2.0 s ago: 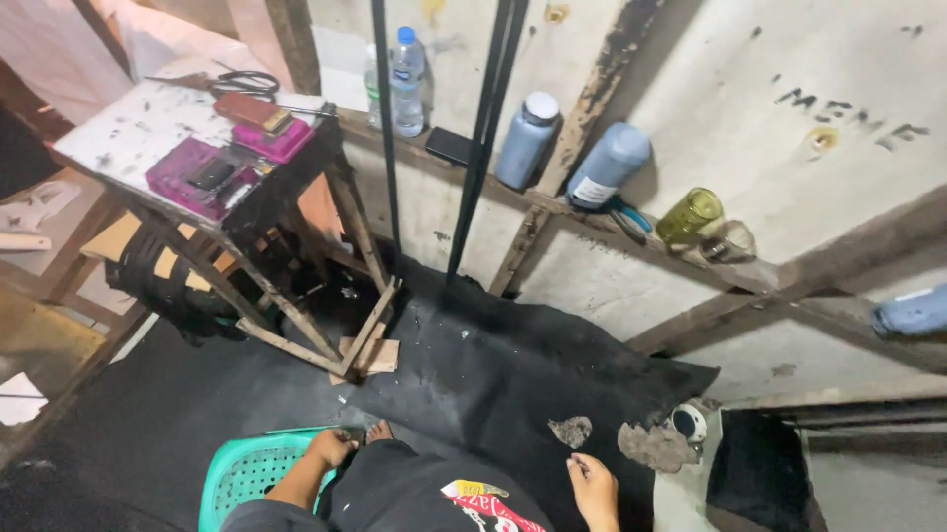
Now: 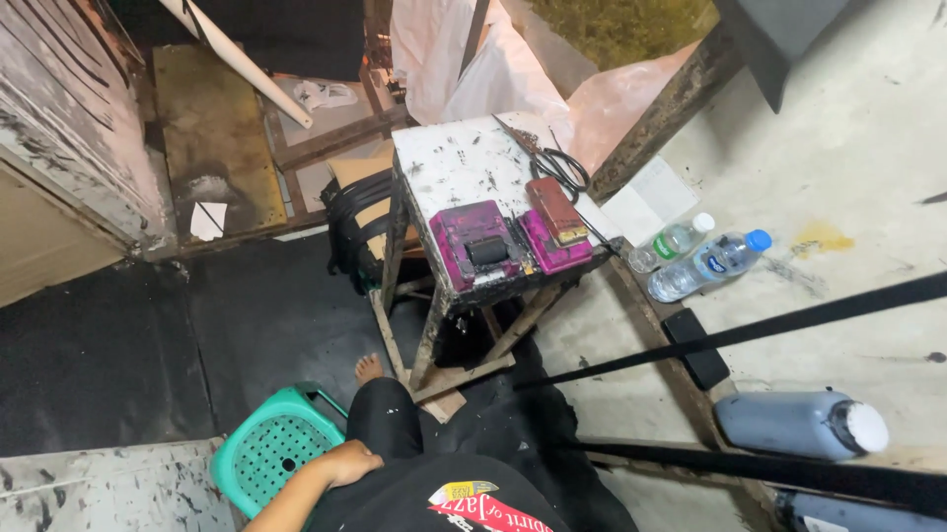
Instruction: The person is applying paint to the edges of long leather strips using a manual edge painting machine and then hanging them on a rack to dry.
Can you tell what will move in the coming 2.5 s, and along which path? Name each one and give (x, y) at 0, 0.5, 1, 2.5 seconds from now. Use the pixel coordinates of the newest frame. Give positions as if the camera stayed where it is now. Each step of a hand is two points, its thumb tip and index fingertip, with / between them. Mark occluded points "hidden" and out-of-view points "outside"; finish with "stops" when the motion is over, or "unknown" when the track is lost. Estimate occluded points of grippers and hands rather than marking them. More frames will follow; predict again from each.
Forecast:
left hand: (382, 461)/(367, 476) (350, 360)/(331, 363) (348, 316)/(338, 290) (370, 231)/(368, 224)

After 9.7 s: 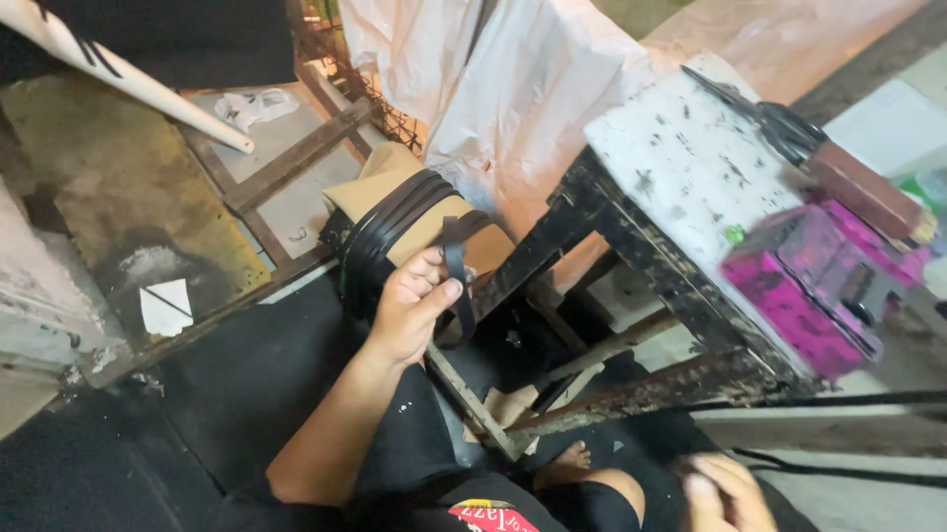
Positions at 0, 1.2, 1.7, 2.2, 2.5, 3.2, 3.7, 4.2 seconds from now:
long black leather strip: (456, 266) (484, 387) (503, 436) (592, 440) (626, 453) (796, 328) (803, 321) (778, 300)
left hand: (459, 283)/(458, 254) (315, 248)/(309, 246) unknown
right hand: (654, 462)/(651, 445) outside/(644, 521) outside outside (781, 508)/(828, 522) outside outside outside

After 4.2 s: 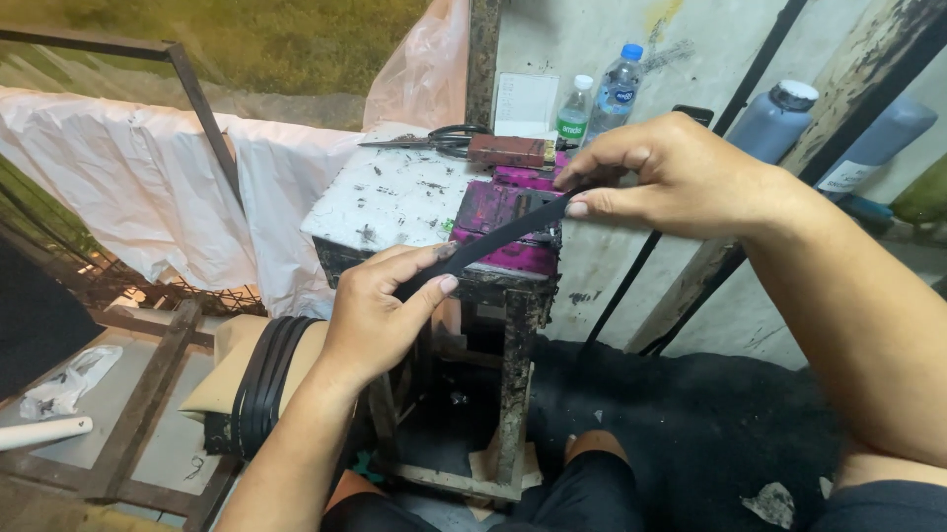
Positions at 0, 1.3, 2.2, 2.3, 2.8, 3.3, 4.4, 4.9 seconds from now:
long black leather strip: (471, 253) (418, 177) (453, 180) (452, 183) (469, 200) (507, 208) (531, 214) (554, 219)
left hand: (448, 279)/(451, 250) (399, 183)/(401, 155) (434, 179)/(427, 175) (435, 182)/(431, 178) (450, 202)/(448, 194) (490, 214)/(483, 210) (502, 217)/(501, 207) (502, 216)/(501, 208)
right hand: (576, 214)/(561, 185) (535, 166)/(524, 155) (526, 193)/(503, 181) (521, 202)/(502, 188) (537, 212)/(521, 202) (578, 218)/(570, 207) (725, 236)/(726, 230) (813, 262)/(817, 245)

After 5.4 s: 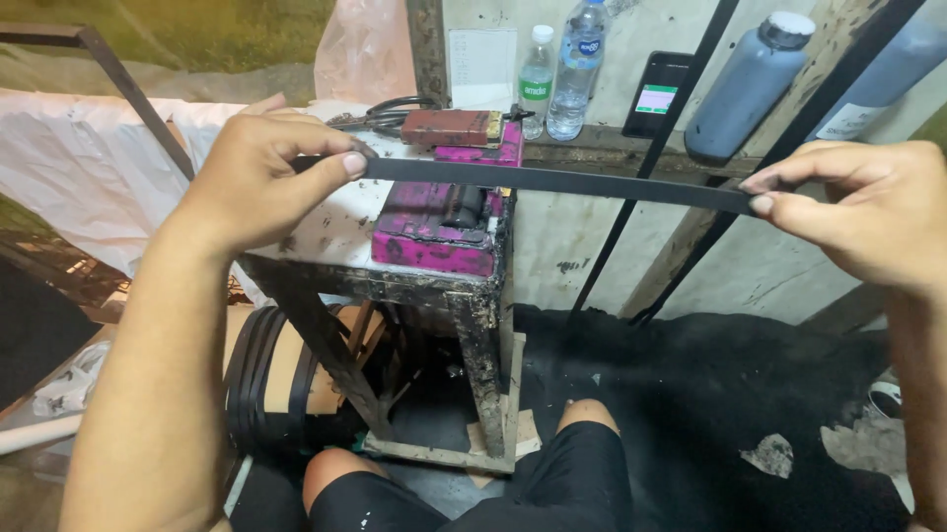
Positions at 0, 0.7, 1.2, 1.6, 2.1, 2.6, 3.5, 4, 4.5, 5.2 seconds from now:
long black leather strip: (488, 176) (367, 222) (361, 231) (364, 234) (356, 226) (338, 191) (231, 185) (306, 192) (394, 198) (480, 205)
left hand: (359, 163)/(357, 166) (231, 208)/(236, 219) (238, 227)/(239, 232) (245, 235)/(240, 235) (243, 232)/(238, 231) (226, 199)/(215, 187) (123, 180)/(108, 167) (212, 193)/(200, 187) (295, 197)/(285, 192) (379, 203)/(375, 194)
right hand: (753, 199)/(754, 182) (618, 230)/(609, 218) (609, 233)/(602, 220) (606, 224)/(604, 218) (614, 215)/(612, 209) (585, 189)/(579, 182) (456, 207)/(443, 195) (541, 206)/(532, 201) (634, 210)/(633, 209) (734, 229)/(727, 225)

